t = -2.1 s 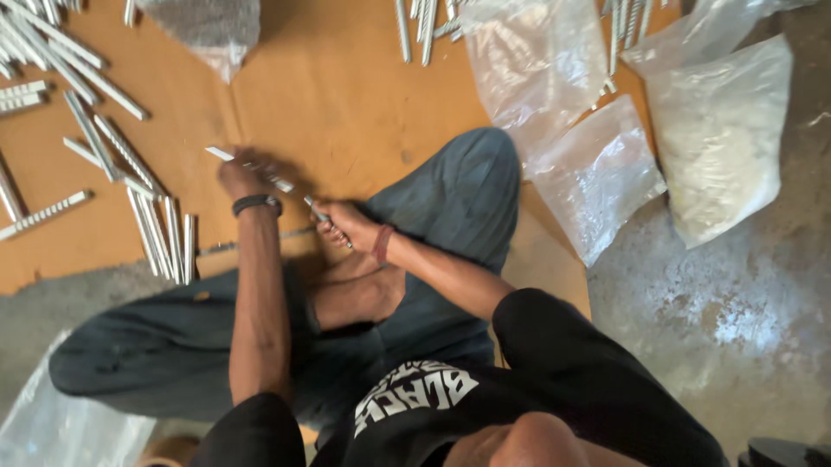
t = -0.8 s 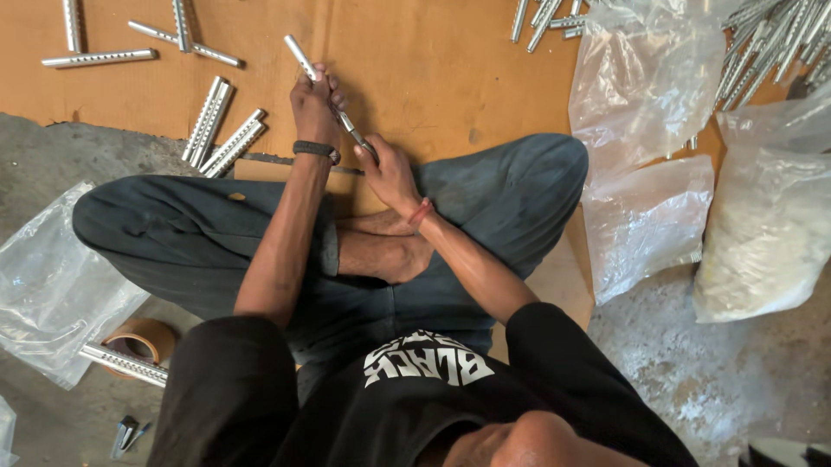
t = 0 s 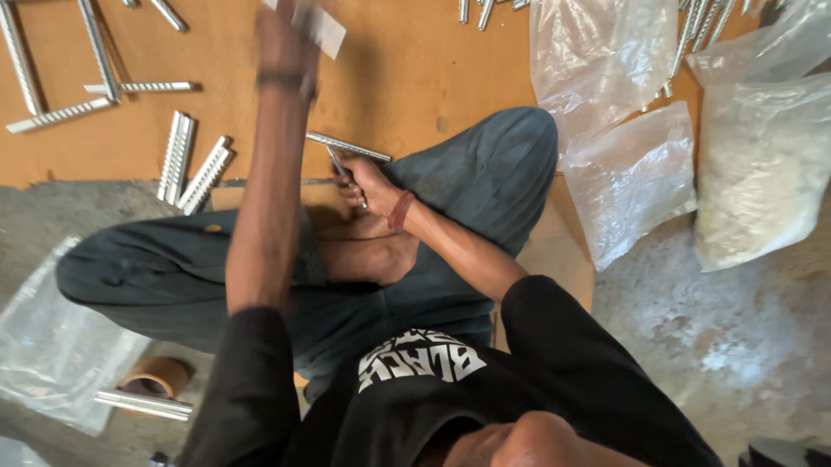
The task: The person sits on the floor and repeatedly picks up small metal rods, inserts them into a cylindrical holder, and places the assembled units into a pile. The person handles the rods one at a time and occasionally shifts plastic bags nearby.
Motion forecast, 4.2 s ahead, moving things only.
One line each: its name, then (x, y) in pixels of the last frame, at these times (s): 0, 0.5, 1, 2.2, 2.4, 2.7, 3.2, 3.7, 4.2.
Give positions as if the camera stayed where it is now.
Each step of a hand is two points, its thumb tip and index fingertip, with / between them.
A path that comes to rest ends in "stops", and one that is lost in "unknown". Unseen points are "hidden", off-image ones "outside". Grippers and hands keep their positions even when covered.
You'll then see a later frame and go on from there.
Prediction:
cylindrical metal hand tool: (345, 176) (345, 197) (343, 181) (331, 153) (329, 157) (336, 150) (348, 171) stops
perforated silver rod: (140, 87) (140, 87) (140, 87) (272, 102) (273, 102) (276, 110) (323, 43) hidden hidden
left hand: (286, 19)/(289, 17) (339, 153)/(340, 137) outside (282, 96)/(273, 96) (275, 95)/(276, 99) (281, 102)/(285, 108) (338, 42)/(326, 32) (178, 84)/(127, 54) (200, 135)/(172, 131)
right hand: (337, 153)/(339, 173) (329, 171)/(333, 185) (328, 155)/(335, 179) (321, 153)/(332, 162) (325, 158)/(328, 158) (332, 152)/(343, 151) (341, 144)/(345, 162) stops

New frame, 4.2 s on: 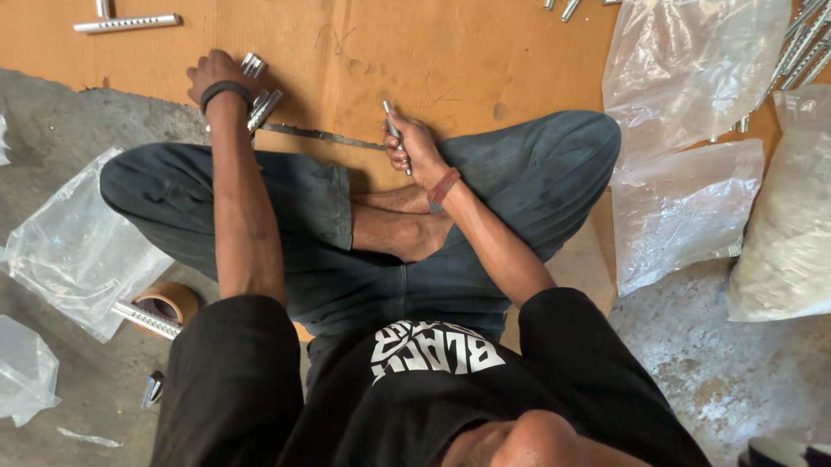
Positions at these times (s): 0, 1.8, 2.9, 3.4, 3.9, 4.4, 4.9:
cylindrical metal hand tool: (396, 136) (389, 139) (380, 125) (405, 104) (405, 122) (388, 123) (385, 115)
perforated silver rod: (227, 89) (227, 89) (329, 53) (341, 73) (346, 86) (340, 56) hidden
left hand: (253, 75)/(226, 65) outside (324, 45)/(334, 45) (370, 61)/(349, 79) (363, 98)/(362, 91) (356, 75)/(336, 65) outside
right hand: (393, 112)/(388, 130) (388, 114)/(384, 134) (371, 121)/(376, 134) (397, 105)/(401, 95) (395, 123)/(400, 129) (383, 119)/(383, 138) (379, 109)/(384, 130)

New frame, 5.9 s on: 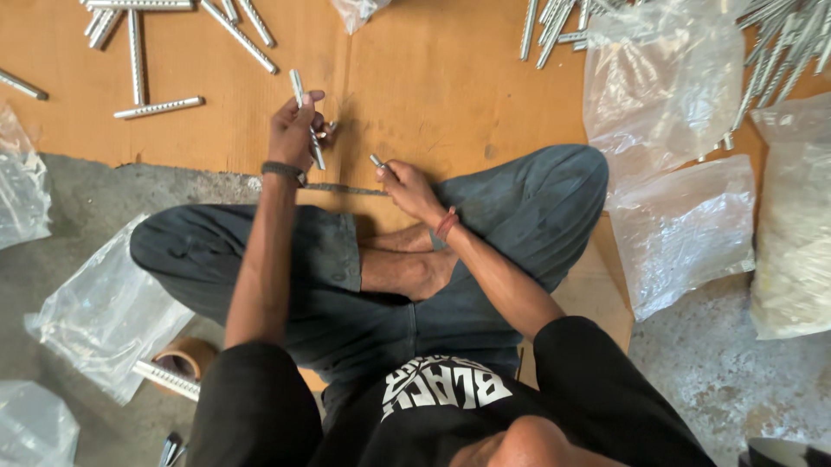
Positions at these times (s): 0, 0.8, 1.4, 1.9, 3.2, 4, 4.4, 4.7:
cylindrical metal hand tool: (386, 170) (404, 149) (399, 179) (411, 171) (392, 163) (404, 158) (410, 146) (407, 152)
perforated silver rod: (306, 119) (334, 125) (338, 134) (327, 132) hidden hidden hidden hidden
perforated silver rod: (253, 165) (253, 165) (253, 165) hidden (329, 112) (284, 93) (306, 117) (303, 118)
left hand: (306, 99)/(320, 100) (360, 108)/(363, 129) (375, 144)/(359, 150) (358, 129)/(335, 135) (336, 103)/(336, 101) (317, 88)/(340, 98) (376, 109)/(372, 126) (378, 122)/(370, 131)
right hand: (378, 168)/(382, 182) (399, 148)/(400, 146) (396, 167)/(390, 190) (415, 170)/(419, 178) (390, 161)/(393, 174) (398, 155)/(403, 163) (402, 147)/(407, 150) (399, 156)/(407, 147)

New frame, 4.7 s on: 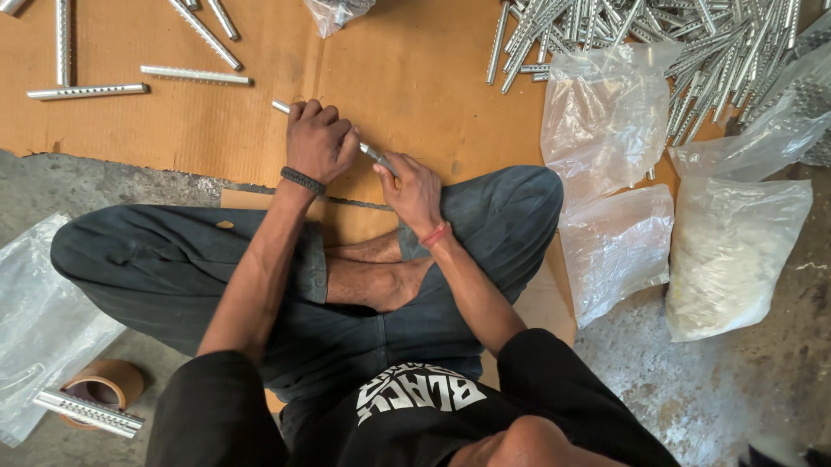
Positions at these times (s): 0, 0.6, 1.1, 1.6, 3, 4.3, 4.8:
cylindrical metal hand tool: (384, 163) (375, 177) (371, 178) (356, 172) (362, 190) (356, 183) (360, 202)
perforated silver rod: (319, 127) (395, 54) hidden hidden hidden hidden hidden
perforated silver rod: (195, 75) (195, 75) (195, 75) (273, 125) outside hidden hidden
left hand: (355, 131)/(346, 139) (437, 60)/(425, 51) (217, 148)/(224, 130) (259, 89)/(264, 99) outside (296, 103)/(315, 126) (310, 93)/(313, 108)
right hand: (376, 166)/(384, 158) (378, 161)/(371, 180) (373, 161)/(366, 180) (355, 172)/(355, 185) (358, 174)/(358, 190) (352, 176)/(358, 185) (357, 180)/(353, 198)

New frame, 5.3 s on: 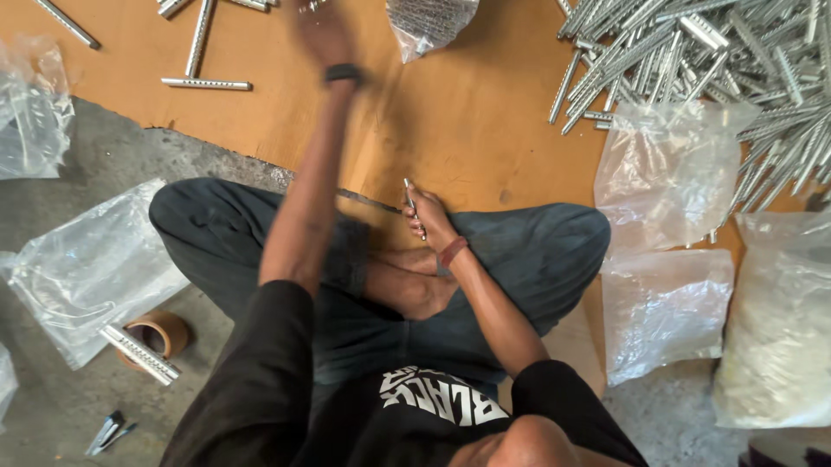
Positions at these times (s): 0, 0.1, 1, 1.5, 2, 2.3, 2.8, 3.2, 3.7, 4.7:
cylindrical metal hand tool: (414, 209) (413, 209) (424, 176) (426, 184) (424, 200) (423, 191) (431, 180) (425, 186) (423, 199) (413, 211)
perforated silver rod: (206, 84) (206, 84) (392, 149) (379, 140) (400, 135) (394, 135) (373, 137) (381, 148) (387, 158) (446, 124)
left hand: (290, 12)/outside (256, 46)/(238, 41) (394, 152)/(402, 143) (416, 155)/(398, 155) (403, 154)/(413, 138) (361, 108)/(374, 101) (414, 152)/(407, 147) (408, 170)/(409, 164) (417, 191)/(415, 187) (456, 105)/(454, 103)
right hand: (412, 185)/(408, 203) (410, 184)/(406, 202) (419, 180)/(413, 180) (417, 185)/(419, 186) (421, 181)/(412, 195) (417, 186)/(412, 196) (427, 181)/(424, 191) (418, 185)/(424, 187) (418, 195)/(422, 197) (412, 188)/(407, 201)

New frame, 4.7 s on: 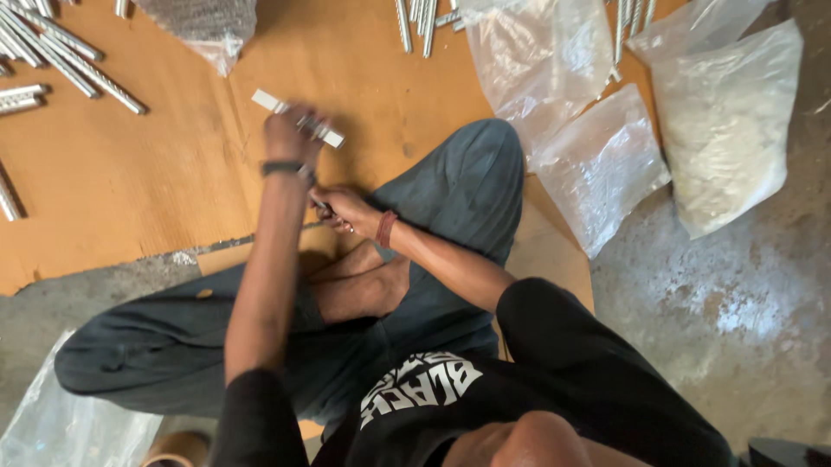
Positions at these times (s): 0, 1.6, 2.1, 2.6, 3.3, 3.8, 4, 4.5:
cylindrical metal hand tool: (330, 211) (324, 212) (325, 214) (326, 211) (324, 204) (324, 201) (323, 202) (310, 207)
bunch of perforated silver rods: hidden hidden hidden outside (168, 195) (195, 231) stops
perforated silver rod: hidden hidden hidden hidden hidden hidden (208, 172) (242, 175)
right hand: (315, 192)/(319, 206) (318, 207)/(321, 221) (320, 209)/(322, 223) (313, 200)/(317, 215) (313, 191)/(314, 206) (313, 190)/(314, 205) (312, 191)/(314, 207) (308, 212)/(306, 216)

